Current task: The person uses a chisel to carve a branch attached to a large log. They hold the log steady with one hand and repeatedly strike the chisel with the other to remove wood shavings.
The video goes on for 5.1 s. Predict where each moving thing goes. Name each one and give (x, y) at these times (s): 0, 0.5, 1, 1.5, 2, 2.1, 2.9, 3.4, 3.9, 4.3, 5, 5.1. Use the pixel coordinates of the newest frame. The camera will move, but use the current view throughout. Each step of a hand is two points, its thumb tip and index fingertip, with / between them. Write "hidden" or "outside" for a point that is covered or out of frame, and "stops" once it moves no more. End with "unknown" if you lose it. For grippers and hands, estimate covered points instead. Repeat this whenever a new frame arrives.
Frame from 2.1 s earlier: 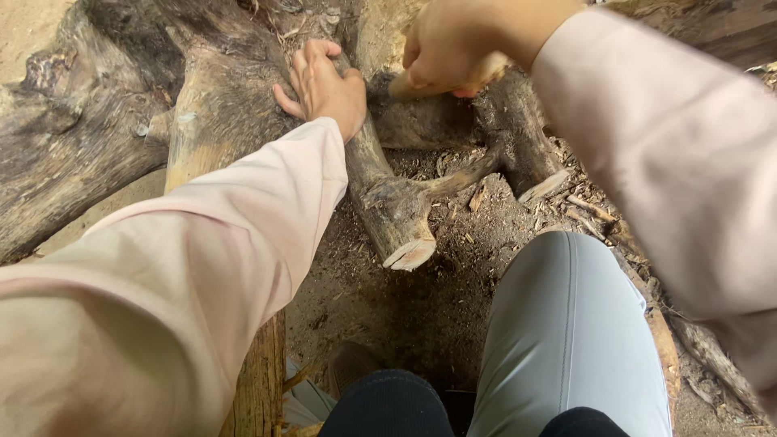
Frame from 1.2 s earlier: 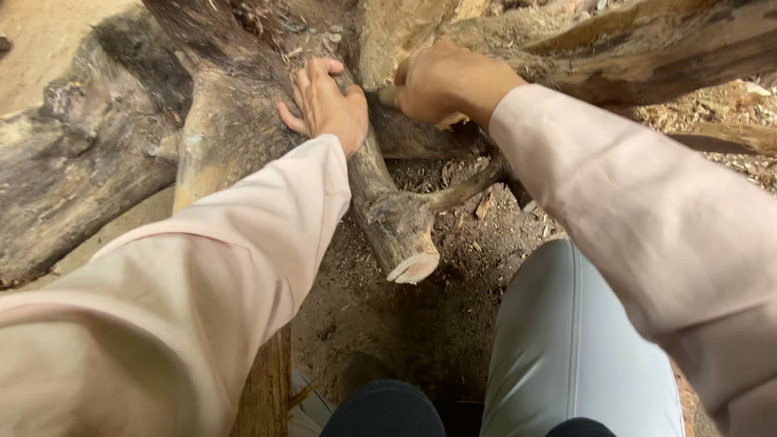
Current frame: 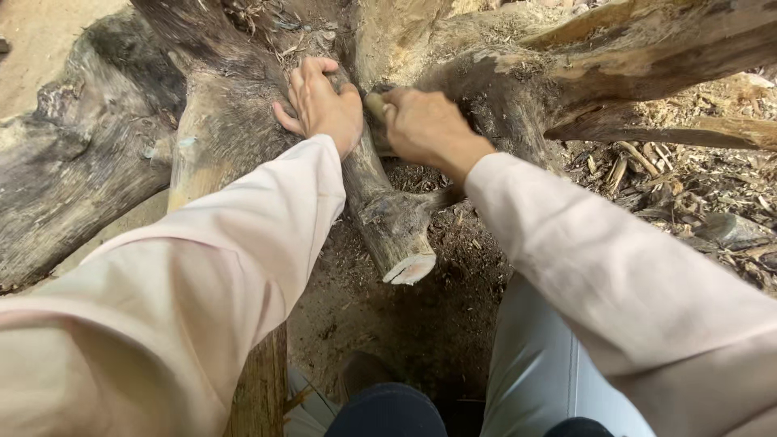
wooden-handled chisel: (378, 107) (373, 104) (373, 93) (383, 83) (381, 80) (378, 95) (385, 120) (393, 116) (387, 81) (392, 70) (383, 106) (398, 108)
right hand: (373, 96)/(381, 99) (383, 102)/(383, 95) (377, 87)/(384, 86) (391, 82)/(393, 72) (381, 95)/(396, 73) (378, 122)/(385, 81) (395, 132)/(391, 106) (399, 126)/(391, 97) (385, 86)/(403, 75) (394, 67)/(415, 70) (392, 110)/(398, 89) (400, 112)/(421, 99)

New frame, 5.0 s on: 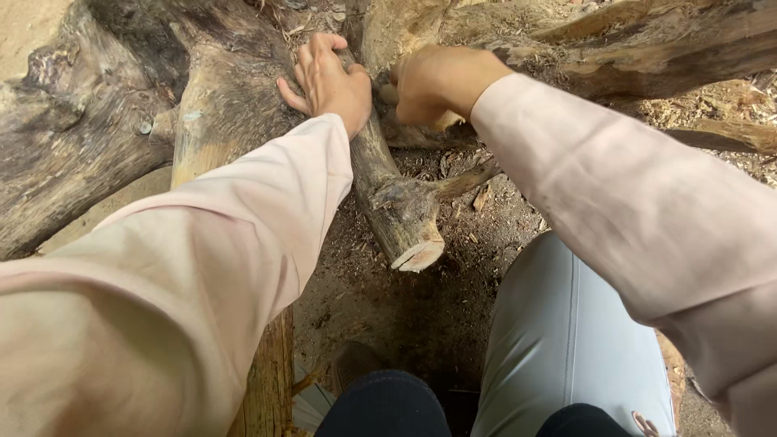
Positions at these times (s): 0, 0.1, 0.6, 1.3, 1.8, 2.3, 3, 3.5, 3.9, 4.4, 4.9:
wooden-handled chisel: (391, 93) (406, 96) (425, 102) (392, 113) (389, 78) (414, 60) (400, 106) (401, 118) (395, 118) (400, 115) (404, 128)
right hand: (401, 97)/(407, 78) (409, 100)/(429, 88) (419, 105)/(434, 84) (393, 114)/(406, 111) (385, 71)/(405, 69) (417, 50)/(434, 63) (408, 102)/(431, 98) (404, 125)/(402, 105) (406, 127)/(415, 118) (401, 121)/(416, 114) (397, 124)/(408, 113)

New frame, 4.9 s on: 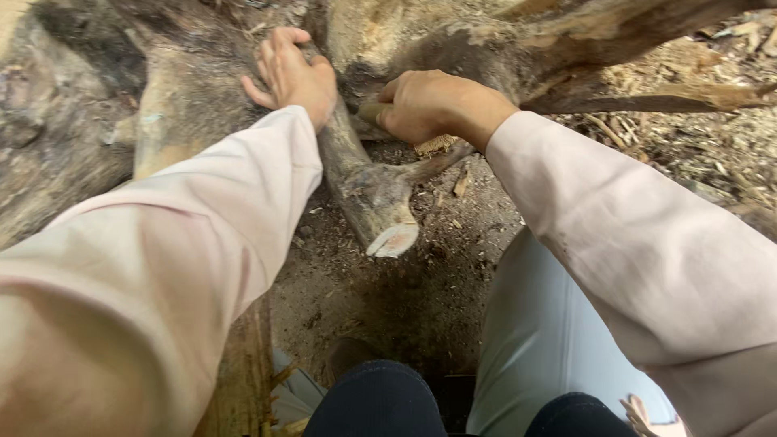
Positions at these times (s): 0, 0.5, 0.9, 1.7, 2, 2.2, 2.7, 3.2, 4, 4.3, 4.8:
wooden-handled chisel: (375, 114) (374, 100) (365, 108) (371, 106) (380, 90) (375, 94) (382, 103) (379, 116) (383, 93) (367, 61) (372, 58)
right hand: (367, 110)/(379, 100) (366, 98)/(383, 92) (382, 111)/(382, 104) (397, 126)/(398, 91) (405, 101)/(407, 91) (373, 88)/(407, 92) (370, 99)/(397, 98) (382, 109)/(384, 105) (371, 91)/(388, 81) (367, 69)/(390, 79) (370, 61)/(388, 63)

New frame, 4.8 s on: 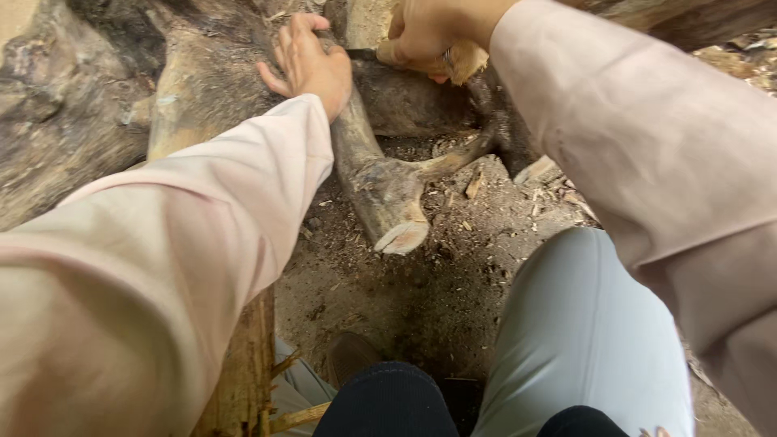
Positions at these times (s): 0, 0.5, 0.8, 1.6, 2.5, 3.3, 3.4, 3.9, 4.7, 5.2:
wooden-handled chisel: (392, 53) (405, 64) (407, 82) (385, 107) (389, 99) (387, 101) (379, 77) (382, 66) (384, 63) (392, 80)
right hand: (390, 56)/(408, 59) (401, 62)/(410, 62) (410, 95)/(403, 67) (378, 110)/(399, 98) (385, 107)/(403, 92) (377, 98)/(399, 123) (387, 106)/(399, 86) (381, 76)/(392, 78) (380, 44)/(390, 65) (390, 66)/(418, 75)

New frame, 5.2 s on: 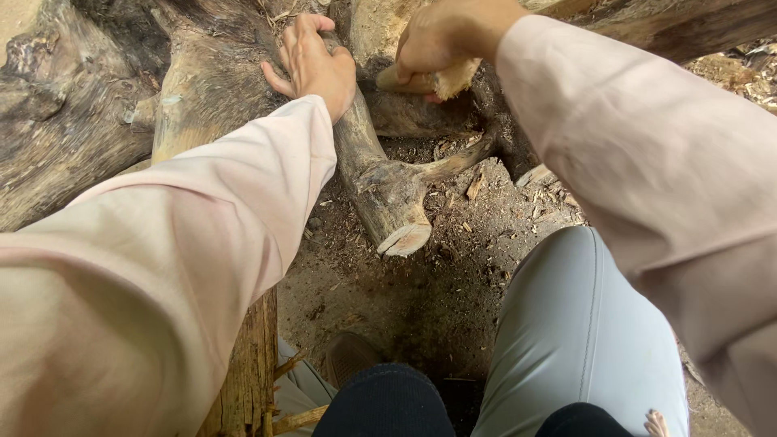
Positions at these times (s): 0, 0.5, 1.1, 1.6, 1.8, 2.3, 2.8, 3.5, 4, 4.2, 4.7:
wooden-handled chisel: (395, 80) (398, 82) (412, 77) (415, 99) (411, 96) (415, 129) (407, 123) (425, 104) (398, 151) (417, 114) (387, 110)
right hand: (393, 66)/(420, 75) (408, 101)/(411, 68) (423, 51)/(426, 61) (409, 93)/(428, 86) (426, 106)/(422, 85) (408, 126)/(415, 106) (417, 118)/(432, 122) (433, 81)/(439, 110) (395, 162)/(403, 142) (426, 107)/(415, 98) (368, 104)/(383, 101)

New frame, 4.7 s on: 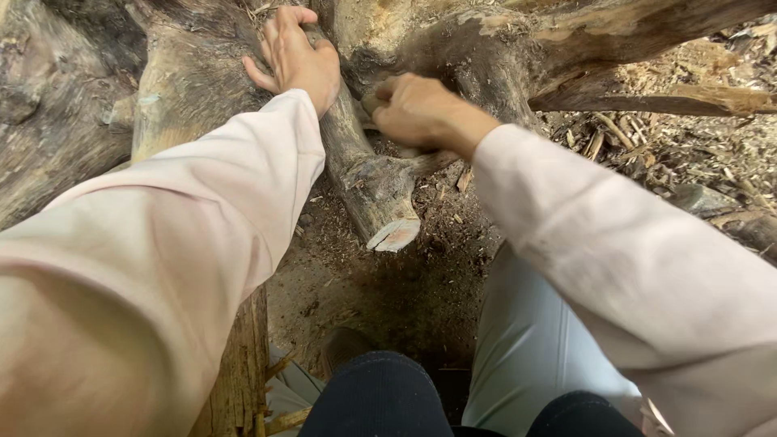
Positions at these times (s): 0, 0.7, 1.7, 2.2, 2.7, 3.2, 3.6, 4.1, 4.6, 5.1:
wooden-handled chisel: (374, 102) (422, 93) (409, 99) (411, 62) (363, 23) (376, 53) (394, 37) (400, 43) (425, 23) (524, 25)
left hand: (323, 50)/(310, 19) (322, 47)/(311, 16) (330, 45)/(289, 11) (312, 58)/(301, 72) (344, 73)/(344, 68) (347, 65)/(356, 68) (370, 87)/(385, 88) (416, 123)/(421, 106) (409, 148)/(429, 131) (407, 146)/(432, 134)
right hand: (354, 97)/(370, 93) (435, 99)/(429, 74) (407, 109)/(423, 87) (424, 90)/(436, 50) (357, 30)/(377, 21) (372, 43)/(376, 54) (399, 69)/(411, 64) (406, 76)/(416, 72) (441, 46)/(458, 45) (514, 87)/(550, 67)

